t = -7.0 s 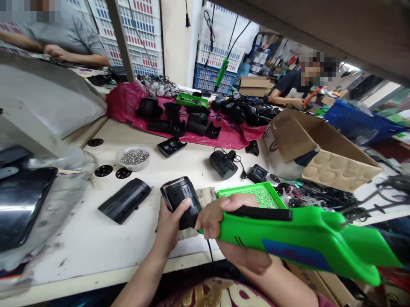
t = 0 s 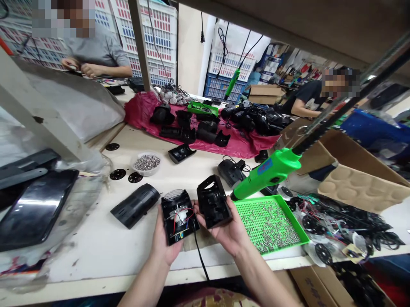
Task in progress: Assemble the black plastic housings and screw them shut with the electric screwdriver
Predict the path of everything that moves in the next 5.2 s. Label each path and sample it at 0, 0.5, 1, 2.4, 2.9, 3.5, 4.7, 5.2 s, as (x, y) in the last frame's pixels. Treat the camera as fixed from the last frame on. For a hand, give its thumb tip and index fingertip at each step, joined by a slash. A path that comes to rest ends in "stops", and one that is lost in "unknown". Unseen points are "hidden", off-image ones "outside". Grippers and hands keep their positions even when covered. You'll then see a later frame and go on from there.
black curved housing cover: (213, 202) (213, 203) (212, 203) (200, 188) stops
left hand: (166, 205)/(185, 199) (164, 205)/(186, 199) (162, 205)/(184, 198) (157, 207)/(176, 195) (161, 207)/(179, 194) (169, 206)/(180, 193) (167, 204)/(184, 199) (170, 207)/(181, 202)
right hand: (225, 194)/(203, 198) (224, 195)/(201, 199) (223, 195)/(200, 199) (200, 208)/(197, 198) (185, 235)/(187, 209) (192, 237)/(189, 212) (193, 233)/(191, 217) (196, 234)/(195, 214)

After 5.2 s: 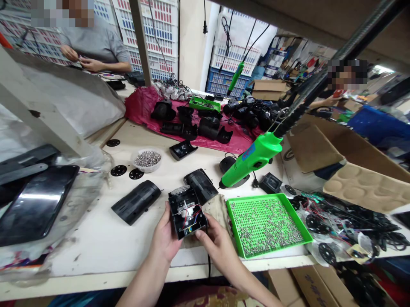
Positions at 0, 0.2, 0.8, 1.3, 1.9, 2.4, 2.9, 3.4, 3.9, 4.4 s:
left hand: (170, 204)/(182, 199) (161, 203)/(181, 198) (169, 202)/(182, 193) (172, 201)/(184, 195) (177, 207)/(172, 194) (187, 233)/(177, 212) (188, 233)/(180, 211) (182, 233)/(176, 210) (184, 230)/(177, 207) (184, 245)/(189, 233)
right hand: (196, 232)/(196, 212) (198, 232)/(196, 212) (203, 218)/(195, 213) (200, 214)/(200, 214) (203, 213)/(204, 216) (202, 214)/(203, 219) (201, 220)/(201, 223) (202, 217)/(204, 222) (204, 214)/(204, 218) (201, 251)/(201, 231)

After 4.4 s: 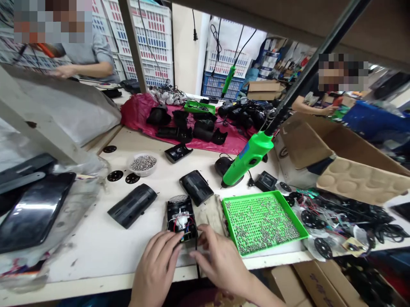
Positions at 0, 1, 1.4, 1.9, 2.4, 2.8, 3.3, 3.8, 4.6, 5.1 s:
black housing body with wiring and cord: (181, 218) (182, 211) (183, 210) (186, 212) (191, 210) (184, 212) (184, 213) (188, 213) stops
left hand: (179, 245)/(184, 233) (185, 233)/(191, 223) (185, 233)/(193, 223) (185, 234)/(193, 225) (184, 231)/(195, 222) (183, 236)/(190, 223) (182, 237)/(187, 225) (182, 236)/(191, 224) (186, 234)/(194, 222) (187, 237)/(192, 224)
right hand: (196, 250)/(196, 230) (205, 227)/(200, 216) (203, 222)/(200, 222) (202, 228)/(199, 226) (208, 233)/(200, 226) (199, 237)/(195, 222) (201, 237)/(195, 223) (211, 232)/(199, 224) (208, 227)/(200, 219) (205, 211)/(200, 204)

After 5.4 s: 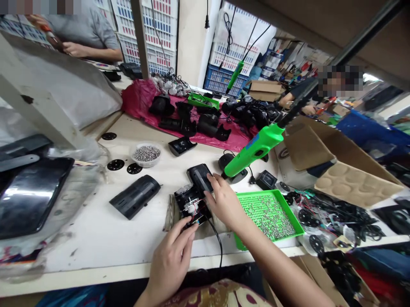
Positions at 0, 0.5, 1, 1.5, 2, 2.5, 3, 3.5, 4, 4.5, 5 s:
black housing body with wiring and cord: (192, 207) (191, 207) (191, 207) (191, 207) (190, 209) (194, 215) (192, 214) (192, 213) (193, 214) (185, 220) (175, 214)
black curved housing cover: (201, 179) (200, 177) (208, 169) (203, 198) (194, 202) (197, 211) (196, 210) (195, 209) (196, 210) (190, 216) (179, 210)
left hand: (190, 236)/(198, 226) (180, 225)/(181, 212) (178, 225)/(177, 210) (170, 225)/(170, 206) (170, 228)/(170, 207) (192, 208)/(179, 192) (197, 199)/(186, 190) (199, 197)/(188, 190) (200, 199)/(189, 191) (195, 199)/(186, 196) (180, 194)/(182, 192)
right hand: (208, 191)/(208, 174) (203, 190)/(206, 171) (207, 183)/(215, 166) (202, 220)/(214, 189) (193, 222)/(204, 194) (198, 238)/(210, 204) (196, 238)/(210, 200) (193, 246)/(211, 200) (198, 234)/(211, 200) (195, 244)/(215, 204) (211, 232)/(214, 227)

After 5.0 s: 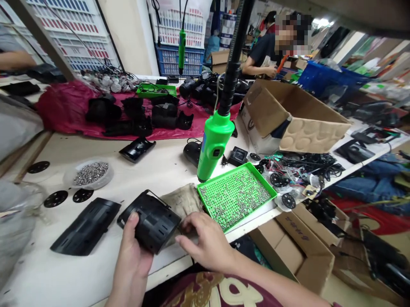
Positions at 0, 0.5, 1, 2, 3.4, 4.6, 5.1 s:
black housing body with wiring and cord: (149, 225) (152, 230) (155, 229) (174, 234) (136, 231) (146, 237) (148, 232)
black curved housing cover: (152, 220) (157, 227) (150, 241) (169, 246) (135, 223) (148, 232) (148, 229)
left hand: (137, 208)/(143, 203) (144, 220)/(144, 208) (147, 252)/(151, 217) (180, 239)/(170, 221) (124, 227)/(144, 213) (140, 242)/(148, 222) (137, 232)/(147, 217)
right hand: (180, 235)/(183, 229) (173, 245)/(179, 209) (166, 261)/(167, 213) (177, 206)/(172, 204) (162, 240)/(168, 238) (154, 260)/(162, 212) (198, 164)/(195, 141)

